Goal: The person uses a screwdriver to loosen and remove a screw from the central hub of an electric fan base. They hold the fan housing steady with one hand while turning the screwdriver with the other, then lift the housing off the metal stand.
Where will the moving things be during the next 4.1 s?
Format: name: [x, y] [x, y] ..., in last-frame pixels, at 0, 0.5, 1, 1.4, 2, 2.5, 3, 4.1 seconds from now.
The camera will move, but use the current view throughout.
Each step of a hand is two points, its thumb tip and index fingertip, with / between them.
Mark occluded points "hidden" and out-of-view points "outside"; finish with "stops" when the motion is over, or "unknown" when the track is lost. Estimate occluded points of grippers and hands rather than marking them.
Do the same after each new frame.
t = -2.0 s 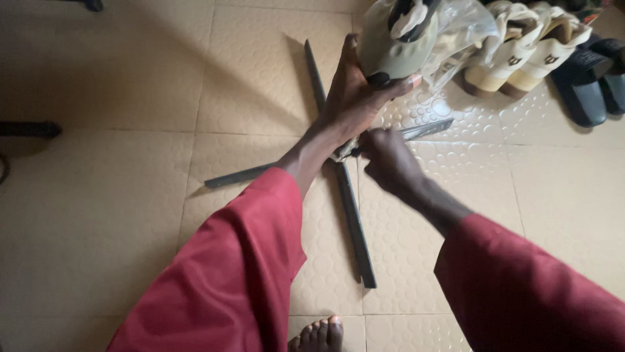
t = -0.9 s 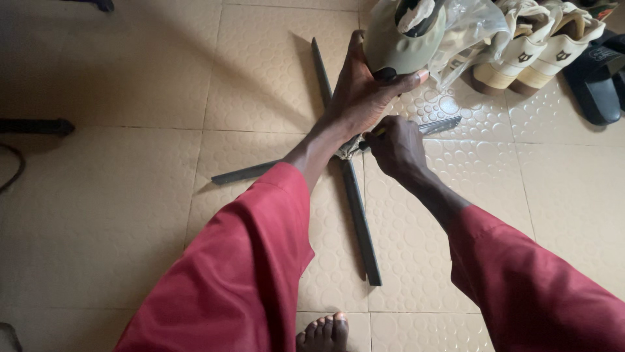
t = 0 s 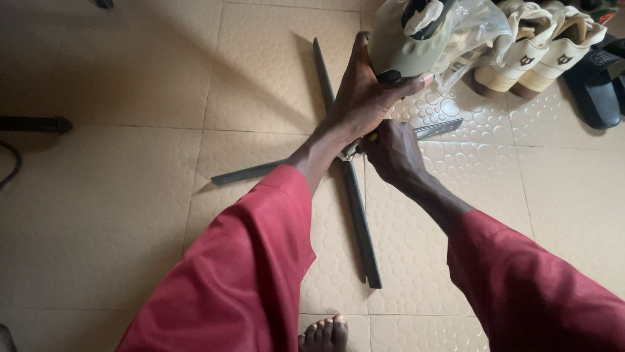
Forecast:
left hand: [427, 83]/[391, 39] [428, 81]/[395, 34] [427, 82]/[391, 36] [427, 81]/[392, 37] [416, 96]/[389, 28] [419, 99]/[392, 45] [419, 100]/[398, 47] [418, 95]/[404, 51]
right hand: [363, 138]/[366, 140] [361, 137]/[370, 123] [369, 146]/[368, 136] [368, 147]/[372, 138] [367, 148]/[371, 141] [367, 144]/[368, 136] [364, 149]/[373, 136] [371, 143]/[378, 134]

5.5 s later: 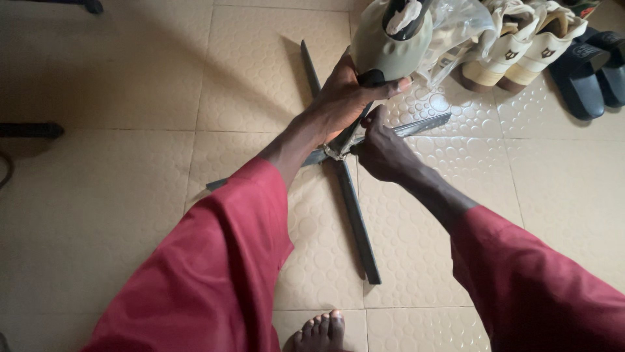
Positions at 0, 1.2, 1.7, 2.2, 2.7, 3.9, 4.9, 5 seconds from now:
right hand: [359, 148]/[373, 121] [360, 138]/[370, 144] [357, 143]/[363, 137] [361, 147]/[364, 132] [361, 130]/[369, 138] [357, 130]/[368, 145] [366, 152]/[357, 148] [369, 153]/[351, 147]

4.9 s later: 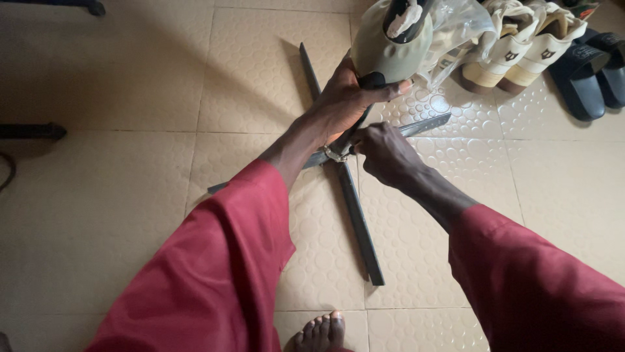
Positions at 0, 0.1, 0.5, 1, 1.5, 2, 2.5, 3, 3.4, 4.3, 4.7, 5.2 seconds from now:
right hand: [367, 152]/[358, 149] [370, 154]/[352, 148] [364, 149]/[355, 149] [363, 139]/[370, 146] [357, 144]/[368, 146] [354, 144]/[362, 127] [369, 147]/[359, 121] [359, 148]/[365, 128] [358, 136]/[376, 127] [355, 141]/[382, 134] [358, 139]/[366, 119] [360, 152]/[364, 135]

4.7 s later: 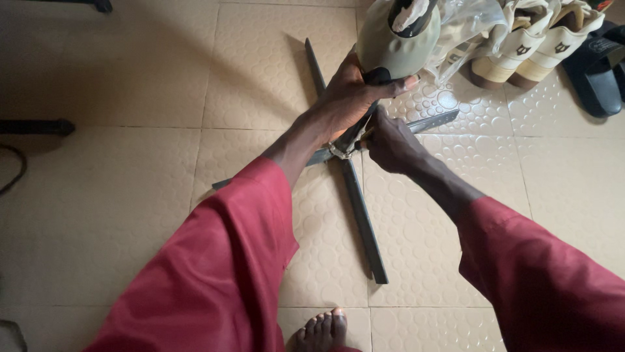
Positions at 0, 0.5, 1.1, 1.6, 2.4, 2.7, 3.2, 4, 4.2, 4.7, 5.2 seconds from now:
black and yellow screwdriver: [366, 137] [364, 146] [364, 146] [369, 143] [365, 143] [367, 144] [364, 144] [365, 151] [367, 147] stops
right hand: [363, 137]/[371, 116] [365, 150]/[369, 133] [377, 153]/[369, 141] [365, 139]/[381, 133] [366, 142]/[372, 128] [361, 149]/[373, 132] [373, 143]/[372, 145] [365, 141]/[365, 151] [368, 136]/[376, 147] [363, 134]/[377, 138] [369, 149]/[370, 132]

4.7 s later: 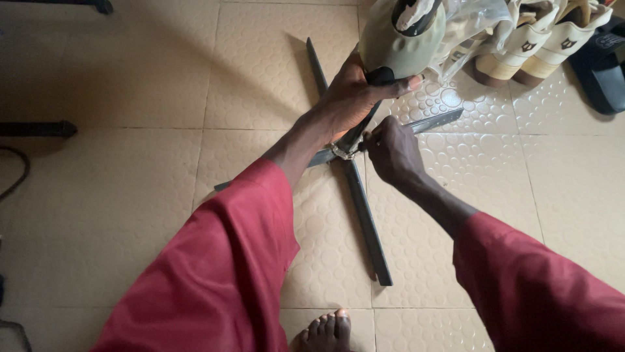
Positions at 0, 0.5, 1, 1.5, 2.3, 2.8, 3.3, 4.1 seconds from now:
black and yellow screwdriver: [368, 143] [367, 143] [368, 146] [369, 146] [401, 135] [398, 143] [374, 126] [374, 128]
left hand: [415, 90]/[403, 44] [415, 92]/[400, 43] [413, 92]/[402, 47] [414, 92]/[395, 42] [422, 97]/[385, 45] [403, 113]/[406, 57] [403, 105]/[391, 39] [409, 108]/[398, 48]
right hand: [365, 133]/[380, 136] [371, 147]/[372, 131] [369, 147]/[377, 137] [366, 143]/[383, 150] [411, 138]/[406, 134] [397, 145]/[401, 143] [370, 124]/[379, 131] [373, 130]/[374, 126]

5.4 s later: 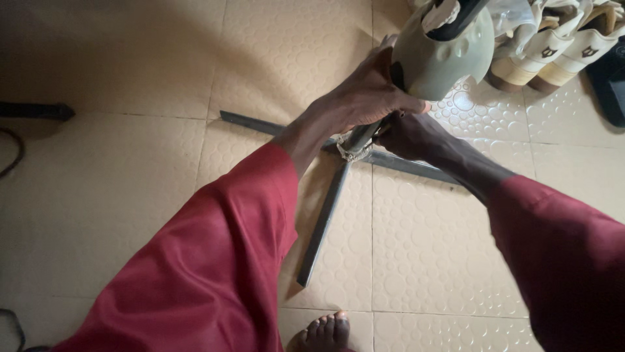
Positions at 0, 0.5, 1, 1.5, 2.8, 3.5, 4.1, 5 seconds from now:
fan stand with black cross base and grey housing: [354, 146] [354, 144] [356, 145] [367, 141] [352, 145] [360, 147] stops
black and yellow screwdriver: [381, 131] [382, 141] [398, 143] [403, 141] [360, 179] [373, 184] [401, 156] [387, 139]
left hand: [425, 113]/[420, 52] [422, 111]/[413, 45] [430, 91]/[419, 42] [433, 57]/[404, 27] [381, 34]/[352, 29] [437, 64]/[402, 22] [425, 67]/[419, 56] [433, 58]/[413, 58]
right hand: [377, 132]/[376, 128] [390, 146]/[383, 138] [402, 141]/[401, 152] [410, 137]/[406, 154] [345, 203]/[369, 185] [370, 190]/[381, 188] [394, 169]/[403, 165] [386, 145]/[387, 141]

